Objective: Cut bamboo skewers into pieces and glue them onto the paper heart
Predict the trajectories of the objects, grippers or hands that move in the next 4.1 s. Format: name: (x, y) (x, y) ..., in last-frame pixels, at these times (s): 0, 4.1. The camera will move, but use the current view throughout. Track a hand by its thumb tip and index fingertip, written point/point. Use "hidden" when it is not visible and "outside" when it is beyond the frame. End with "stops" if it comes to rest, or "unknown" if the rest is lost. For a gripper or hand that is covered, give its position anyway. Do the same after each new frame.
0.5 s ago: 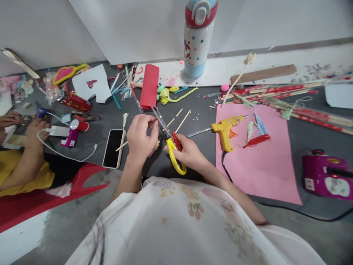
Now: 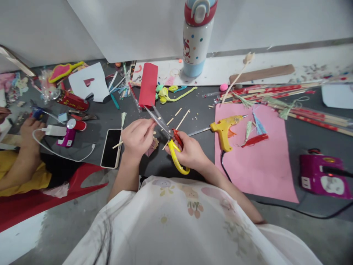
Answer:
scissors with yellow and red handles: (172, 137) (178, 130)
long bamboo skewer: (119, 144) (123, 129)
left hand: (153, 125)/(157, 125) (159, 118)/(157, 118)
right hand: (169, 150)/(175, 145) (172, 140)/(176, 140)

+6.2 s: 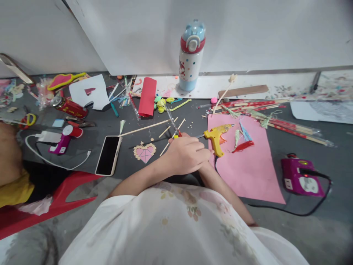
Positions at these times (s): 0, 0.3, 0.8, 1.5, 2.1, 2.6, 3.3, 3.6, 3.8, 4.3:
scissors with yellow and red handles: (176, 131) (176, 131) (176, 130) (177, 139) (177, 140) (177, 142) (175, 140) stops
long bamboo skewer: (145, 127) (146, 127) (144, 130) (128, 145) (126, 146) (124, 148) (124, 149) (124, 149) (125, 149) hidden
left hand: (207, 153)/(201, 157) (206, 154)/(201, 157) (185, 137)/(178, 151) (160, 133)/(167, 130) (157, 135)/(162, 141) (156, 135)/(159, 142) (165, 132)/(161, 140) (165, 132)/(163, 139) (163, 132)/(160, 140) (163, 133)/(157, 144)
right hand: (205, 145)/(185, 149) (203, 149)/(187, 151) (175, 140)/(181, 146) (170, 151)/(177, 141) (167, 157)/(176, 142) (167, 156)/(174, 142) (168, 149)/(178, 148) (168, 148)/(178, 149) (168, 149)/(177, 146) (168, 152)/(177, 141)

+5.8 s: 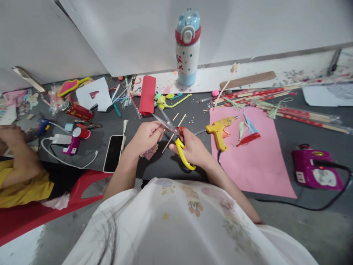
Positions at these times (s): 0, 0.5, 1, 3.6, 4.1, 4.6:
scissors with yellow and red handles: (178, 135) (180, 132) (184, 129) hidden hidden (183, 147)
long bamboo skewer: hidden hidden (133, 140) hidden hidden (139, 134)
left hand: (163, 128)/(160, 139) (170, 120)/(165, 133) (173, 119)/(171, 121) unknown
right hand: (170, 146)/(178, 138) (173, 139)/(182, 142) (182, 134)/(179, 141) unknown

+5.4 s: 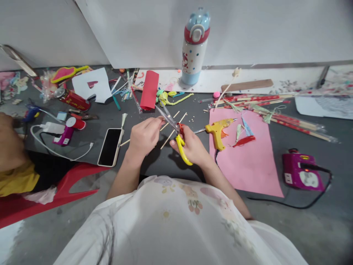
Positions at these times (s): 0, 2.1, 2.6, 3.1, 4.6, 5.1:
scissors with yellow and red handles: (178, 132) hidden (183, 124) (183, 127) (179, 130) (182, 124)
long bamboo skewer: (126, 142) hidden hidden (146, 119) (129, 137) (156, 116)

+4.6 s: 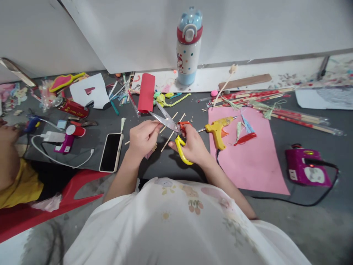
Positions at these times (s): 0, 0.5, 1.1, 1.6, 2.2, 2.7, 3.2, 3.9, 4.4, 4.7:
scissors with yellow and red handles: (178, 132) (181, 126) (182, 126) (186, 125) (183, 127) stops
long bamboo skewer: (127, 143) (154, 119) (154, 118) (126, 130) (127, 135) (127, 136) (128, 136) (129, 137) (132, 134) (133, 133)
left hand: (160, 125)/(163, 128) (183, 149)/(174, 155) (181, 148)/(176, 156) (170, 121)/(173, 110) (169, 118)/(170, 114) (170, 118)/(169, 116) stops
right hand: (169, 143)/(178, 131) (175, 135)/(184, 129) (174, 134)/(185, 129) (177, 134)/(183, 132) (178, 134)/(181, 138) (179, 133)/(179, 138) (180, 132)/(181, 138) (178, 132)/(183, 140) stops

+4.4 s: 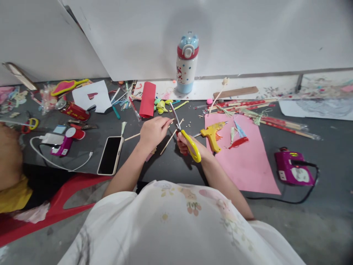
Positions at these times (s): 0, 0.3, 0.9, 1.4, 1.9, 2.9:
long bamboo skewer: (134, 136) (135, 136) (134, 136) (134, 142) stops
left hand: (171, 122)/(170, 122) (171, 121)/(170, 122) (168, 119)/(168, 119) (164, 119)/(165, 116) (162, 122)/(163, 118) (164, 123)/(166, 121)
right hand: (178, 133)/(181, 141) (178, 133)/(181, 141) (181, 127)/(181, 137) (173, 139)/(179, 141) stops

